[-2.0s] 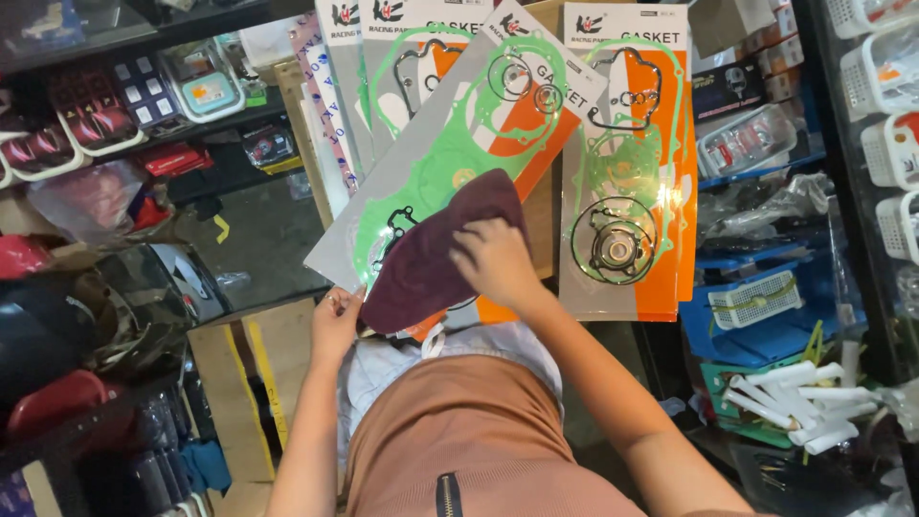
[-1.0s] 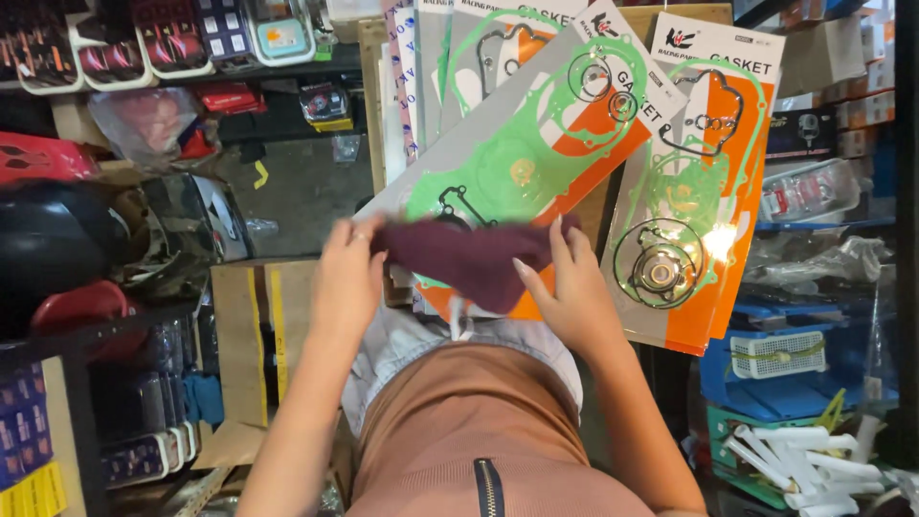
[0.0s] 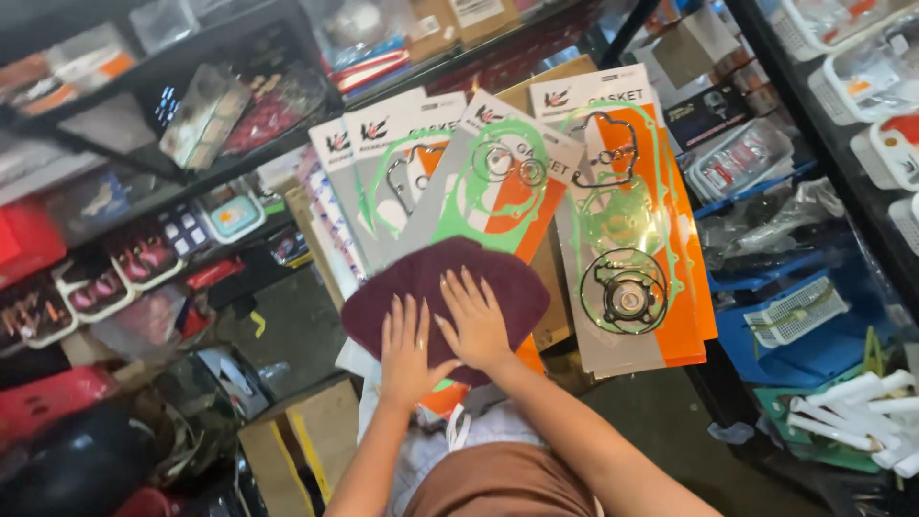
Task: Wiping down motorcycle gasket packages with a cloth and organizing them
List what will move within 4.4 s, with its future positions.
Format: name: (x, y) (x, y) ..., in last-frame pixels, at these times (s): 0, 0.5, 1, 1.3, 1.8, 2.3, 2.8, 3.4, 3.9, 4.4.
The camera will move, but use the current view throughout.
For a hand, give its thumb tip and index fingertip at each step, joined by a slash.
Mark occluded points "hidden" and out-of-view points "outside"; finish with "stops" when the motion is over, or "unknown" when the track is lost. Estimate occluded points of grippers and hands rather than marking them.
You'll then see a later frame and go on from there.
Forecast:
maroon cloth: (448, 299) (460, 302) (458, 288) (463, 285) (462, 285) (465, 236) (466, 272) (499, 258) (489, 228) (495, 307)
gasket package with green oval gasket: (474, 237) (471, 219) (472, 205) (463, 198) (445, 214) (435, 220) (427, 232) (425, 226) (432, 215) (452, 215)
left hand: (459, 366)/(427, 304) (453, 352)/(447, 326) (471, 355)/(434, 284) (475, 340)/(459, 287) (452, 320)/(430, 287) (480, 350)/(423, 316) (470, 359)/(426, 327) (474, 351)/(424, 314) (475, 347)/(422, 313) (386, 332)/(347, 308)
right hand: (437, 319)/(442, 282) (453, 308)/(455, 274) (458, 290)/(469, 259) (468, 279)/(463, 258) (465, 280)/(457, 258) (423, 250)/(415, 214) (426, 293)/(418, 262) (467, 274)/(469, 242) (461, 228)/(466, 195) (459, 334)/(458, 298)

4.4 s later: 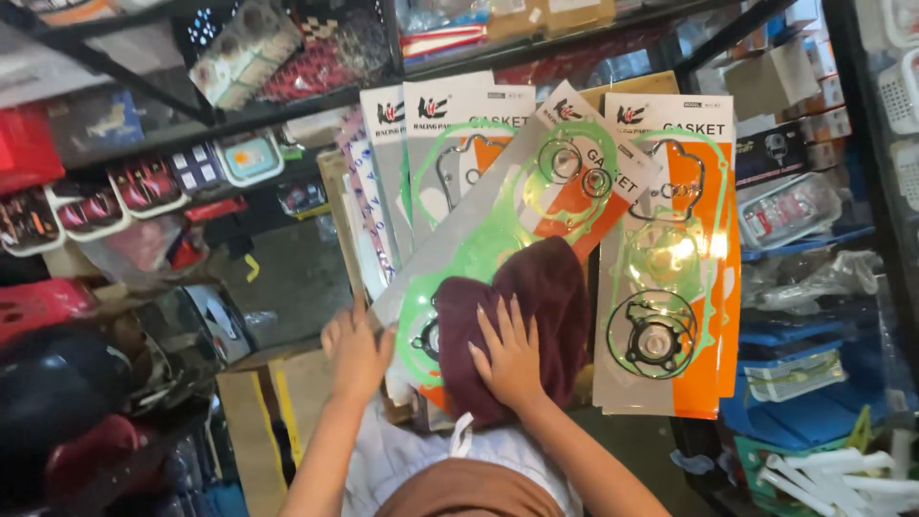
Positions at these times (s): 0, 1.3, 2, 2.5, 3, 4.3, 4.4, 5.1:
maroon cloth: (514, 327) (511, 313) (517, 314) (494, 299) (479, 309) (498, 317) (516, 315) (565, 320)
gasket package with green oval gasket: (510, 244) (516, 210) (500, 211) (505, 207) (514, 220) (520, 220) (517, 219) (529, 216)
left hand: (395, 327)/(360, 293) (416, 319)/(397, 341) (412, 325)/(405, 339) (418, 333)/(419, 348) (396, 317)/(403, 350) (405, 333)/(412, 339) (392, 331)/(403, 334) (492, 336)/(461, 291)
right hand: (470, 346)/(478, 309) (460, 356)/(477, 320) (486, 328)/(501, 294) (448, 327)/(451, 291) (412, 368)/(406, 328) (468, 325)/(458, 327) (503, 307)/(490, 306) (514, 356)/(516, 329)

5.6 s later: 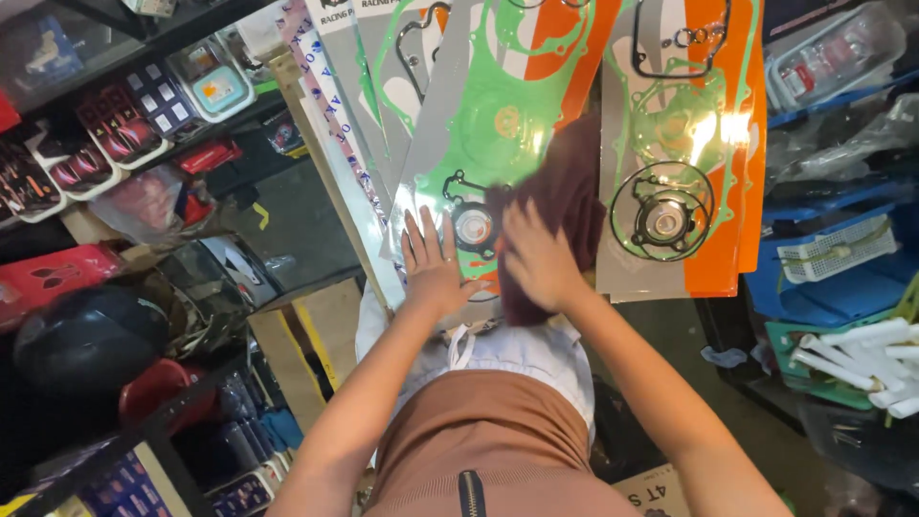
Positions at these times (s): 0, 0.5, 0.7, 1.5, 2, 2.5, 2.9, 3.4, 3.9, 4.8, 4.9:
maroon cloth: (553, 215) (537, 223) (524, 230) (515, 225) (549, 180) (573, 206) (615, 224) (837, 256) (576, 214) (517, 231) (568, 192)
gasket package with green oval gasket: (503, 126) (501, 123) (495, 128) (499, 116) (505, 105) (513, 128) (463, 135) (496, 202) (499, 178) (492, 187) (490, 180)
left hand: (486, 284)/(444, 218) (471, 287)/(440, 212) (453, 295)/(437, 216) (452, 284)/(400, 217) (458, 296)/(427, 221) (440, 255)/(389, 219) (329, 221)/(307, 203) (481, 395)/(502, 374) (511, 300)/(464, 251) (424, 321)/(401, 261) (421, 305)/(387, 252)
right hand: (508, 258)/(505, 219) (504, 322)/(491, 276) (488, 335)/(467, 293) (464, 316)/(449, 265) (482, 187)/(500, 142) (527, 271)/(529, 235) (664, 222)/(671, 209) outside/(899, 243) (533, 256)/(516, 224) (475, 270)/(469, 231) (529, 196)/(540, 160)

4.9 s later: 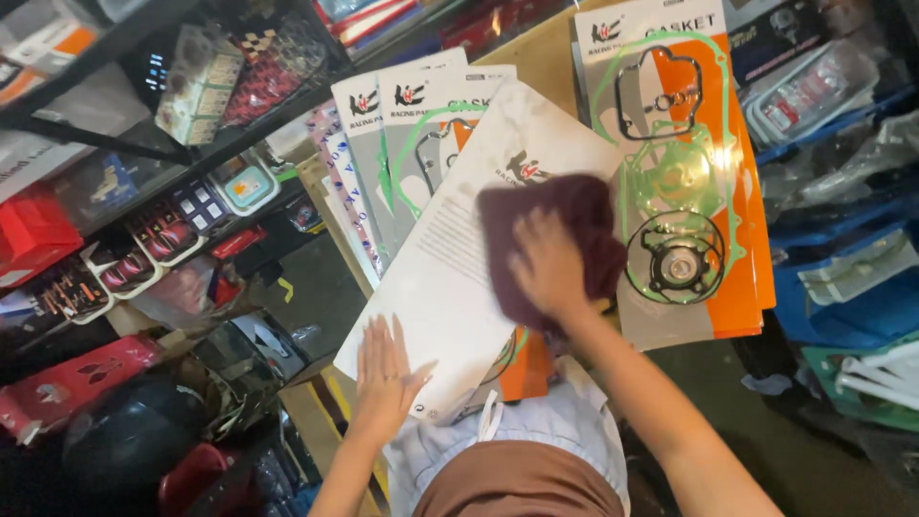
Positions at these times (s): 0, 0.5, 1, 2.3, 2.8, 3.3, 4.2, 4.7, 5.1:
maroon cloth: (551, 250) (588, 206) (484, 225) (579, 198) (539, 247) (438, 340) (476, 303) (542, 214) (466, 317)
gasket package with green oval gasket: (477, 247) (475, 252) (477, 259) (464, 260) (459, 267) (478, 257) (469, 217) (482, 206) (486, 203)
left hand: (426, 375)/(388, 329) (492, 324)/(423, 280) (492, 321)/(420, 290) (496, 315)/(421, 284) (458, 332)/(392, 303) (364, 371)/(357, 356) (392, 347)/(396, 337) (419, 366)/(422, 356) (416, 376)/(422, 361)
right hand: (515, 258)/(520, 223) (556, 196)/(578, 163) (437, 261)/(420, 226) (530, 192)/(550, 156) (499, 255)/(496, 217) (396, 393)/(375, 360) (447, 386)/(422, 361) (510, 195)/(516, 158) (418, 367)/(390, 341)

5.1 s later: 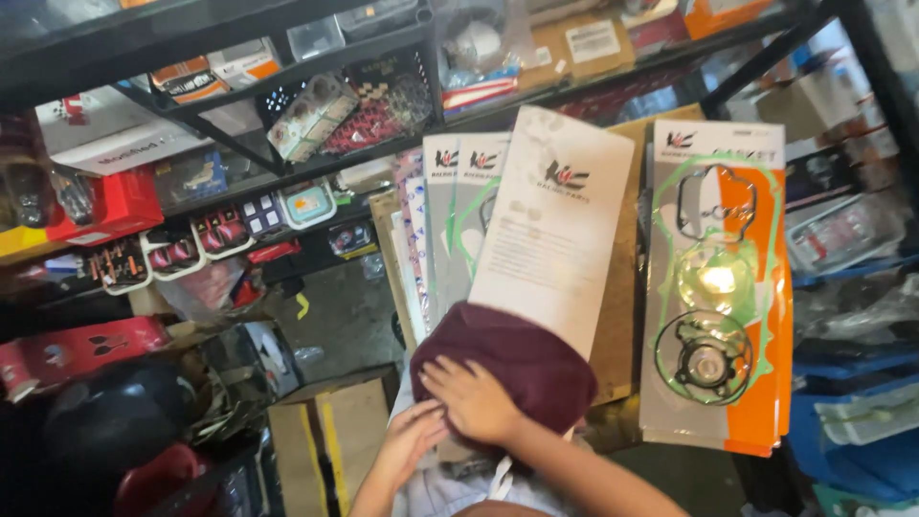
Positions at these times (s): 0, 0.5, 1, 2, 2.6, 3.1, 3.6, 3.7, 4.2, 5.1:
maroon cloth: (505, 371) (586, 278) (570, 376) (666, 450) (666, 450) (666, 450) (666, 450) (666, 450) (548, 461) (550, 462)
gasket package with green oval gasket: (543, 270) (543, 263) (541, 274) (583, 301) (526, 291) (560, 288) (715, 328) (715, 326) (705, 289) (705, 289)
left hand: (434, 416)/(441, 403) (439, 401)/(447, 392) (458, 383)/(449, 393) outside/(759, 502) (496, 389)/(481, 350) (496, 404)/(464, 407) (656, 464)/(666, 435) (641, 467)/(645, 436) (535, 440)/(545, 428) (442, 430)/(422, 401)
right hand: (446, 408)/(426, 375) (569, 242)/(593, 218) (514, 421)/(505, 393) outside/(644, 461) (564, 407)/(575, 402) (608, 434)/(622, 413) (773, 454)/(798, 431) (774, 448)/(797, 426) (723, 446)/(739, 398) (501, 431)/(487, 416)

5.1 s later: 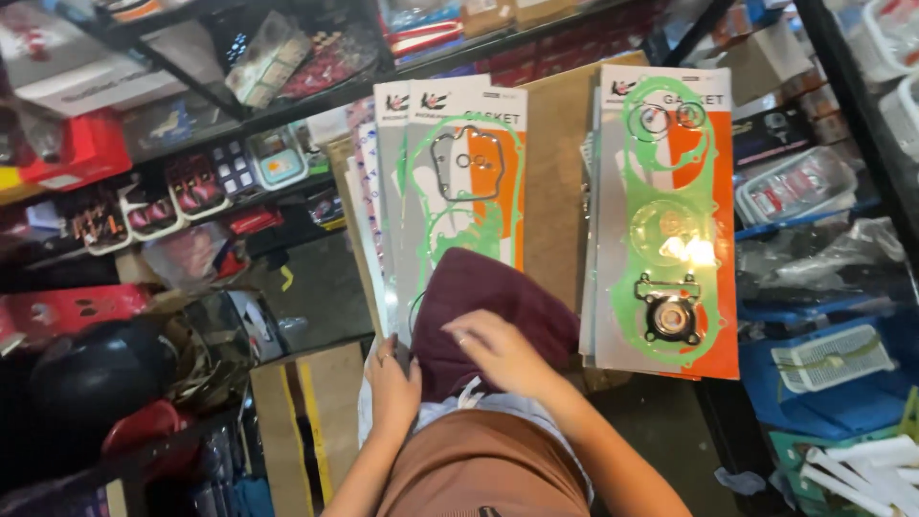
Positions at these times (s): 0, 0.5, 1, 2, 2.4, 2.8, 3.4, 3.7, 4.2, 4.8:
maroon cloth: (491, 322) (494, 308) (514, 299) (503, 293) (504, 273) (519, 239) (531, 239) (530, 231) (536, 210) (533, 199)
gasket package with black rings: (465, 233) (470, 230) (462, 245) (438, 256) stops
left hand: (414, 365)/(395, 339) (408, 364)/(404, 364) (425, 324)/(404, 290) (448, 354)/(422, 292) (465, 349)/(431, 288) (471, 340)/(429, 290) stops
right hand: (462, 341)/(450, 331) (448, 331)/(451, 289) (470, 322)/(483, 278) (455, 349)/(451, 312) (483, 280)/(484, 250) (477, 282)/(495, 244) (478, 235)/(531, 207) (472, 276)/(514, 226) (490, 203)/(540, 178) (502, 204)/(542, 177)

